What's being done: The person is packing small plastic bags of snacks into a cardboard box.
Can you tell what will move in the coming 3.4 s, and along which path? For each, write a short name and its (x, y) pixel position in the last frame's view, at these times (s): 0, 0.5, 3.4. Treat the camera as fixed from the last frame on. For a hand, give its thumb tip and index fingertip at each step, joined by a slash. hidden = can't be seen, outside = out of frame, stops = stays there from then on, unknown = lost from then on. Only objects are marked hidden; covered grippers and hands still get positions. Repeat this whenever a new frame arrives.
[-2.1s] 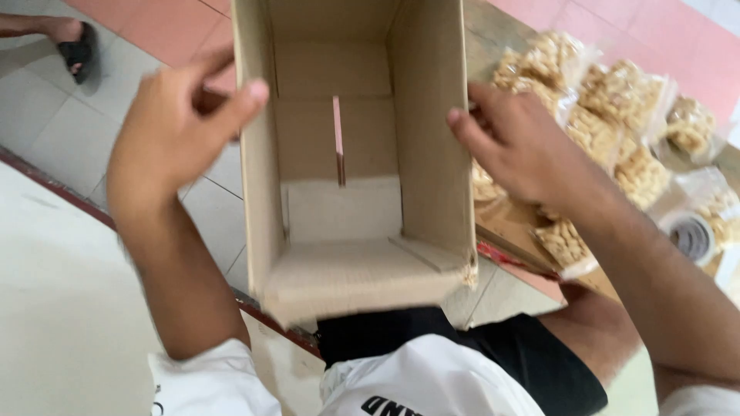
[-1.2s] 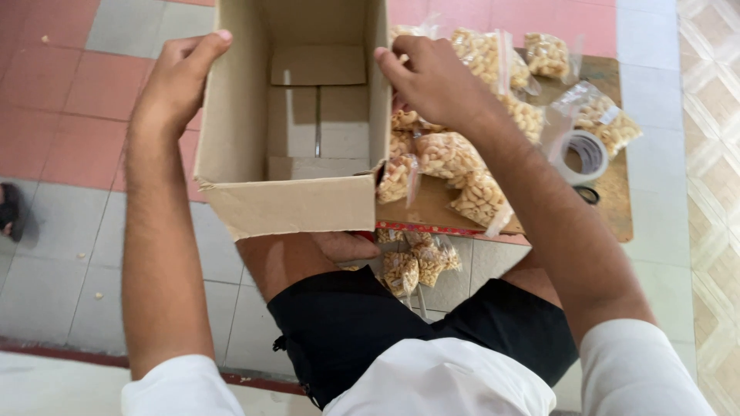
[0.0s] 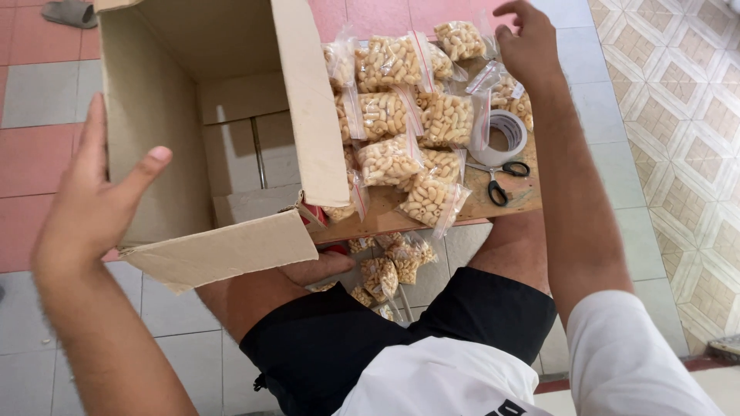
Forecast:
open cardboard box: (220, 133) (228, 134) (231, 146)
small snack bag: (460, 40) (494, 29) hidden
left hand: (163, 145)/(92, 94) (172, 159)/(110, 96) (208, 226)/(178, 171)
right hand: (502, 28)/(494, 16) (505, 19)/(506, 3) (481, 186)/(508, 153)

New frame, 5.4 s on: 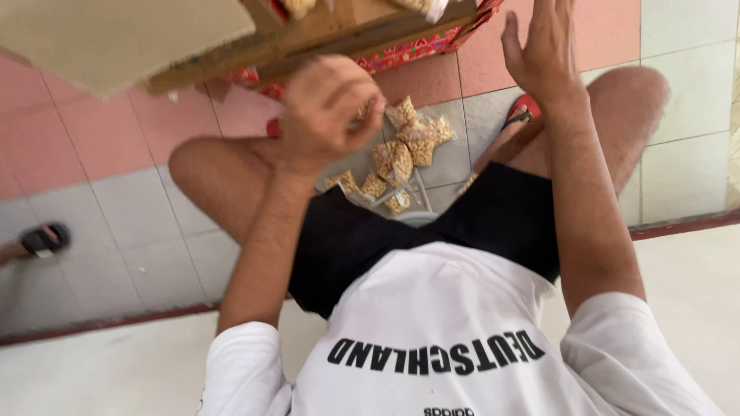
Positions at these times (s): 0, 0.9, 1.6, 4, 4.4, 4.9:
small snack bag: hidden (450, 120) (435, 141) outside outside outside
left hand: (380, 94)/(373, 96) (421, 135)/(417, 126) (411, 133)/(407, 127) (369, 85)/(370, 72) (374, 81)/(370, 73) (372, 86)/(362, 78)
right hand: (513, 9)/outside (426, 146)/(434, 98) (438, 124)/(447, 108) outside (536, 6)/(539, 0) (375, 124)/(371, 108)

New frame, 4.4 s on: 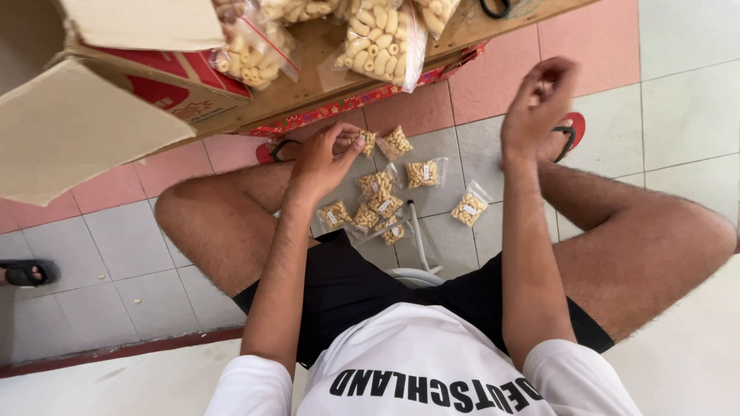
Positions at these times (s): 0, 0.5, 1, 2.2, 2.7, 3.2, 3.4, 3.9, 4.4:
small snack bag: (364, 142) (364, 142) (364, 142) (343, 20) outside outside outside outside outside
small snack bag: (423, 173) (423, 173) (433, 156) (413, 61) outside outside stops
left hand: (363, 144)/(359, 134) (361, 151)/(351, 139) (368, 152)/(364, 148) (352, 132)/(234, 3) unknown
right hand: (533, 70)/(536, 65) (372, 159)/(367, 142) (420, 168)/(408, 160) (393, 75)/outside outside outside outside (531, 125)/(543, 126) (462, 197)/(502, 201)

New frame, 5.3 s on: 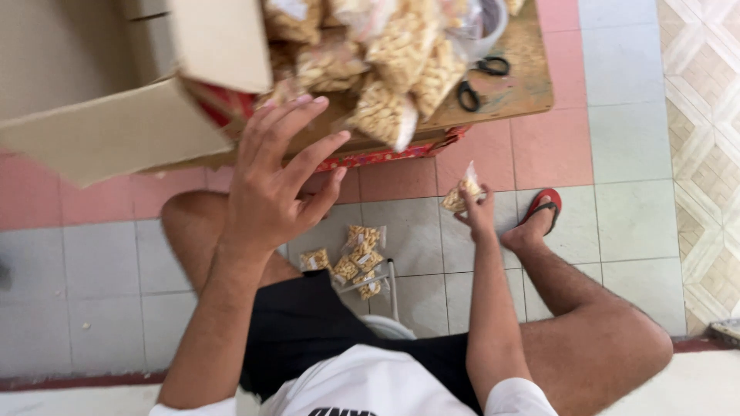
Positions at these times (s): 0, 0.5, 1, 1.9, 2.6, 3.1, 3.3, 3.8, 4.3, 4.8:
small snack bag: (462, 193) (427, 222) (358, 255) (384, 206) (332, 101) (337, 100) stops
bunch of snack bags: (364, 239) (364, 239) (364, 239) (396, 183) (512, 26) outside outside outside hidden hidden
left hand: (342, 166)/(346, 139) (256, 233)/(255, 209) (307, 193)/(312, 180) (331, 213)/(324, 178) (335, 135)/(306, 108) (337, 124)/(293, 95) (332, 135)/(307, 121) (320, 145)/(300, 124) (291, 162)/(276, 140) (233, 209)/(231, 193)
right hand: (461, 190)/(478, 186) (423, 220)/(433, 212) (367, 273)/(366, 251) (390, 225)/(394, 205) (500, 19)/(515, 12) outside outside outside (503, 14)/outside (389, 244)/(378, 227)

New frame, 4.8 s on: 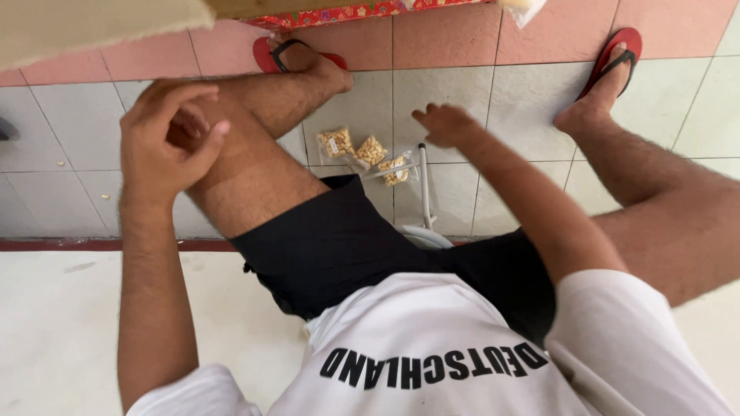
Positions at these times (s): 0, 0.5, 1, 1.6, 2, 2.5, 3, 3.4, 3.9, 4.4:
pair of snack bags: (382, 161) (373, 147) (390, 130) (412, 107) (428, 91) (693, 65) (613, 26) (595, 31) (585, 47) (614, 73)
small snack bag: (335, 143) (335, 143) hidden hidden hidden (328, 142) (360, 113) (423, 84) (739, 25) hidden
left hand: (224, 119)/(215, 92) (212, 115)/(203, 92) (218, 117)/(207, 84) (229, 126)/(224, 101) (377, 129)/(377, 122) (370, 147)/(347, 122) (383, 121)/(371, 120) (427, 97)/(423, 88) (562, 128)/(592, 118) outside
right hand: (427, 139)/(414, 115) (365, 143)/(414, 151) (371, 147)/(395, 141) (395, 138)/(404, 134) (444, 86)/(447, 83) (705, 85)/outside (617, 43)/(643, 13) (594, 35)/outside (579, 41)/outside (608, 44)/(628, 10)

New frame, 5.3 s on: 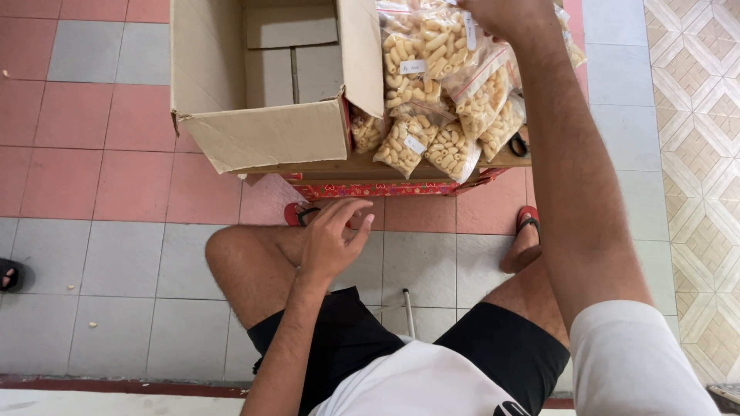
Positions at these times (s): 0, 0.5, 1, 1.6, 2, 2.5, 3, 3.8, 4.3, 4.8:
small wooden table: (393, 104) (393, 104) (393, 104) (391, 105) (391, 127) (400, 192) (398, 202) stops
small snack bag: (483, 98) (483, 98) (483, 98) (483, 98) (483, 98) (483, 98) (483, 98) (493, 190) (498, 197) (521, 183)
pair of snack bags: (489, 189) (470, 169) stops
left hand: (371, 217)/(373, 203) (364, 203)/(360, 195) (350, 173)/(346, 173) (345, 164)/(344, 171) (343, 186)/(343, 192) (344, 236)/(345, 242) (373, 269)/(375, 265) (421, 318)/(430, 304) (427, 321)/(435, 306) (436, 331)/(448, 315)

